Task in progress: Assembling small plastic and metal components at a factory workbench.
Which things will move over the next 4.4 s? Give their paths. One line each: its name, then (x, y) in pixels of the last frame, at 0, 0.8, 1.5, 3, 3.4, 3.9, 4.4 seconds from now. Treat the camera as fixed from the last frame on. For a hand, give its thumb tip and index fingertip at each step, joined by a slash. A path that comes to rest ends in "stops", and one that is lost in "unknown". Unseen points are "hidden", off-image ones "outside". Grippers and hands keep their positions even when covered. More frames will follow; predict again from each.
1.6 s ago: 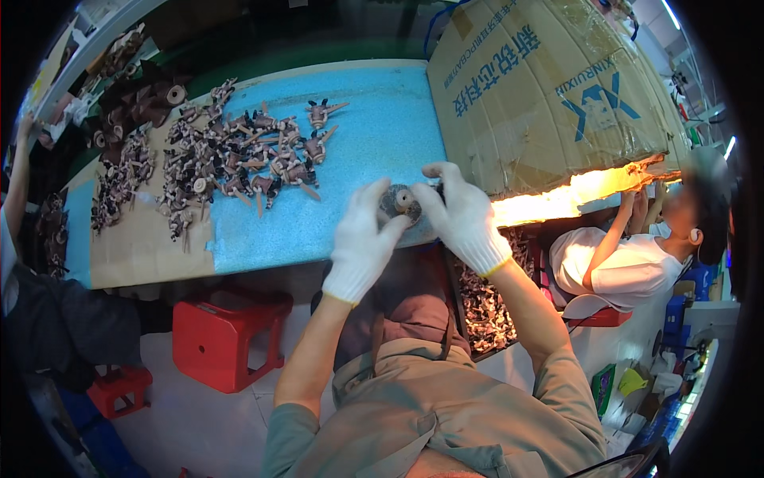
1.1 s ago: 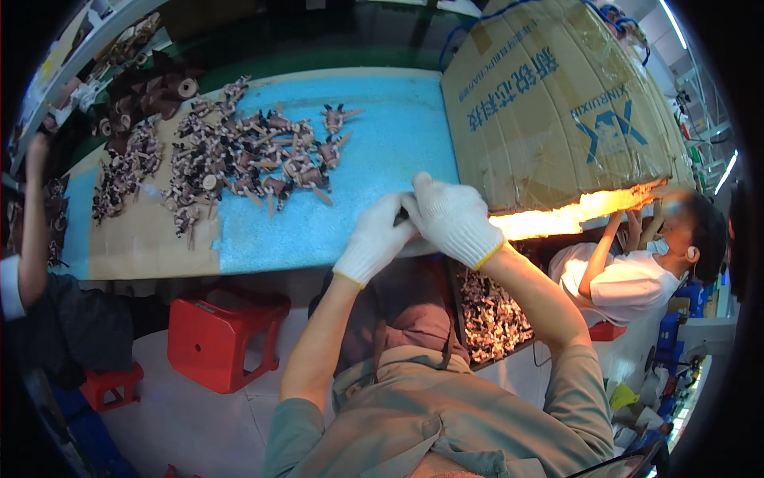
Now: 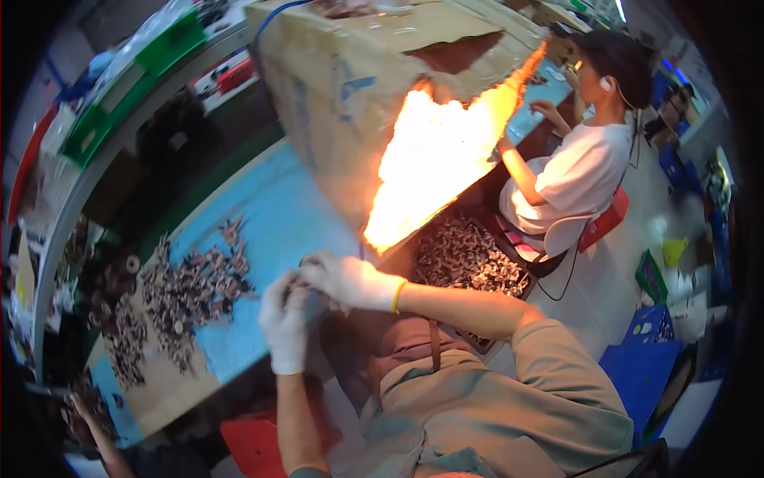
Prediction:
brown plastic figurine: hidden hidden hidden (474, 276) (339, 250) (317, 242) hidden
left hand: (295, 284)/(287, 271) (288, 277)/(285, 269) (309, 266)/(312, 255) (312, 255)/(310, 246) (324, 261)/(317, 249) (327, 260)/(318, 247) (307, 236)/(311, 227)
right hand: (311, 281)/(319, 269) (392, 150)/(402, 152) (321, 263)/(315, 256) (471, 263)/(468, 265) (328, 263)/(335, 250) (313, 253)/(322, 235) (324, 262)/(322, 247)

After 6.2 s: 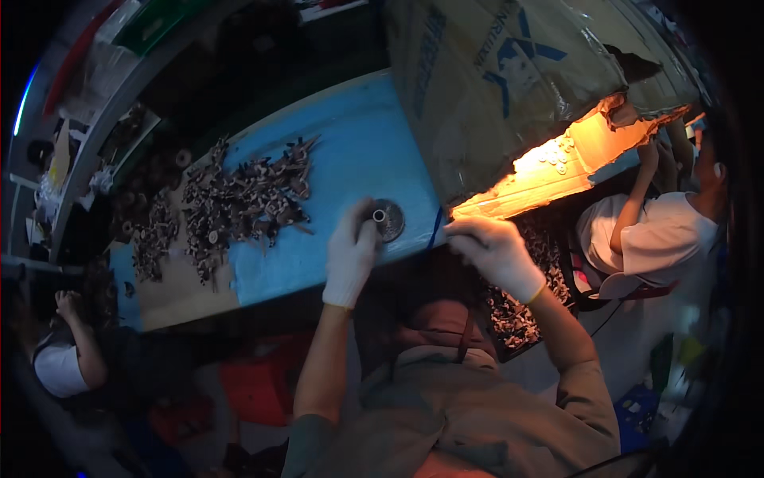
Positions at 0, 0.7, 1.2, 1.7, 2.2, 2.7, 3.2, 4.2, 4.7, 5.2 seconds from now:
brown plastic figurine: hidden hidden hidden (539, 281) (409, 285) (383, 207) (378, 192) (369, 189) (351, 235) hidden
left hand: (358, 221)/(358, 205) (362, 213)/(367, 206) (362, 206)/(362, 200) (351, 218)/(343, 206) (394, 273)/(405, 260) (387, 223)/(372, 204) (378, 189)/(374, 177) (335, 198)/(347, 187) (356, 242)/(350, 222) (322, 212)/(318, 199)
right hand: (456, 228)/(454, 220) (395, 252)/(385, 232) (528, 292)/(530, 287) (533, 283)/(538, 276) (407, 292)/(407, 267) (376, 210)/(388, 192) (387, 210)/(386, 192) (369, 204)/(382, 188) (360, 224)/(363, 228) (501, 139)/(498, 134)

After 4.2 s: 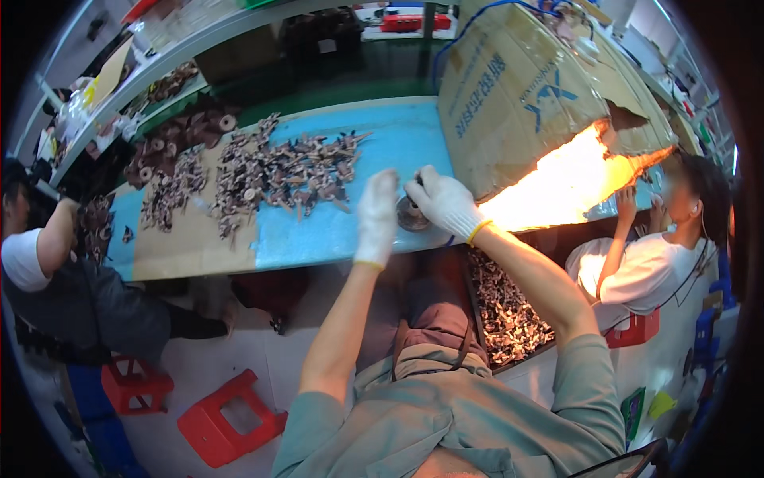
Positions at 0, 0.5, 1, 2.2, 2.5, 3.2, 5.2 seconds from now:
brown plastic figurine: (417, 180) (399, 210) hidden hidden hidden hidden hidden
left hand: (392, 176)/(399, 174) (402, 217)/(400, 200) (370, 189)/(368, 179) (408, 217)/(408, 200) (402, 203)/(399, 194) (404, 190)/(402, 193) (427, 210)/(425, 197)
right hand: (416, 192)/(426, 183) (412, 201)/(408, 208) (525, 172)/(523, 168) (421, 199)/(417, 196) (403, 216)/(404, 210) (522, 339)/(535, 333) (427, 202)/(438, 189)

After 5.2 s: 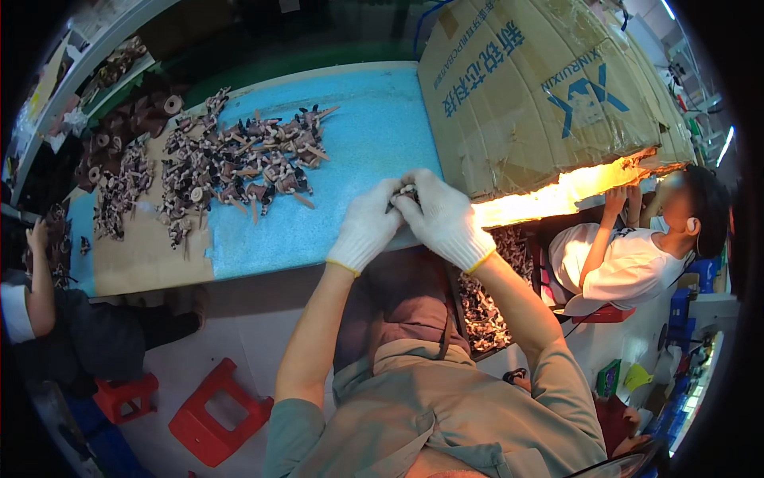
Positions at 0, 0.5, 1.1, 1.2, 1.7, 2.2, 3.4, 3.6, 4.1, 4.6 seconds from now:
brown plastic figurine: (407, 192) (387, 203) (362, 217) (362, 214) (366, 125) stops
left hand: (401, 203)/(398, 186) (400, 175)/(402, 162) (369, 230)/(371, 216) (372, 223)/(370, 204) (342, 193)/(336, 178) (348, 199)/(347, 188) (389, 187)/(380, 177) (387, 190)/(378, 175) (388, 196)/(378, 181) (396, 204)/(387, 186)
right hand: (402, 198)/(414, 180) (395, 198)/(399, 188) (375, 230)/(386, 208) (381, 212)/(385, 207) (518, 153)/(521, 148) (528, 167)/(526, 164) (497, 329)/(500, 323) (500, 344)/(508, 335) (490, 348)/(499, 339) (506, 289)/(500, 287)

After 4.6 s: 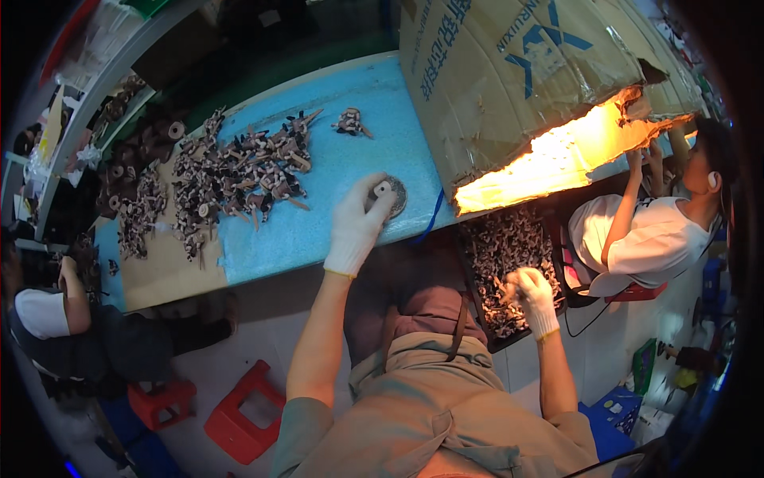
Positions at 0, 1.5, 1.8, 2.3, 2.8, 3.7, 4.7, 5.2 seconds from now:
brown plastic figurine: (511, 288) hidden (375, 154) (350, 179) (331, 139) stops
left hand: (389, 197)/(381, 180) (354, 173)/(357, 160) (340, 178)/(352, 170) (336, 176)/(335, 161) (350, 204)/(341, 188) (388, 236)/(406, 226) (383, 189)/(382, 179) (373, 182)/(372, 170)
right hand: (521, 274)/(516, 271) (371, 179)/(378, 162) (373, 169)/(377, 161) (371, 199)/(370, 175) (491, 120)/(489, 107) (405, 241)/(403, 228) (414, 226)/(415, 214) (495, 300)/(506, 285)

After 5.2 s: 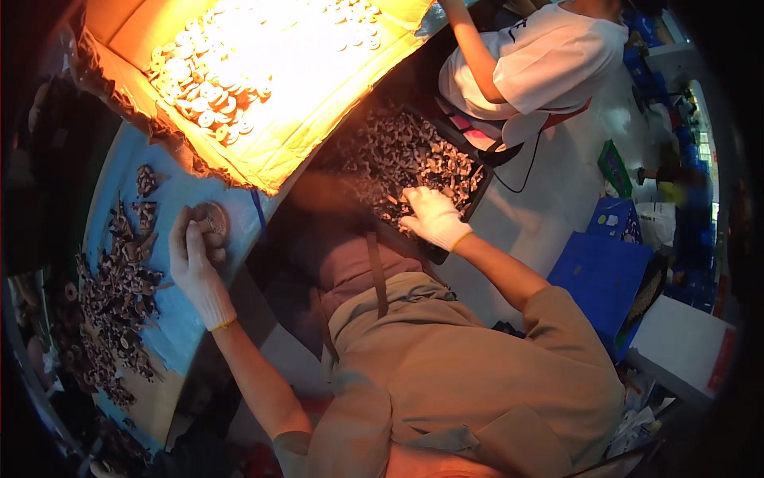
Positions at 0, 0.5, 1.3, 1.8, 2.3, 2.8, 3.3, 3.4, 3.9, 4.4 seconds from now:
brown plastic figurine: hidden (390, 187) (292, 260) (215, 184) (200, 197) (186, 210) (122, 212) stops
small beige plastic disc: hidden hidden (184, 256) (184, 256) (184, 256) hidden hidden hidden (189, 233) hidden
left hand: (192, 224)/(189, 209) (196, 224)/(188, 212) (289, 278)/(277, 251) (220, 223)/(200, 207) (179, 207)/(179, 189) (167, 248)/(189, 234) (174, 240)/(161, 229) (186, 253)/(177, 244) (181, 230)/(183, 222) (192, 219)/(201, 215)
right hand: (409, 215)/(411, 193) (400, 189)/(398, 183) (297, 264)/(277, 236) (189, 220)/(199, 192) (208, 224)/(205, 206) (171, 250)/(165, 216) (342, 220)/(340, 202) (399, 209)/(408, 198) (407, 220)/(420, 200) (426, 192)/(434, 183)

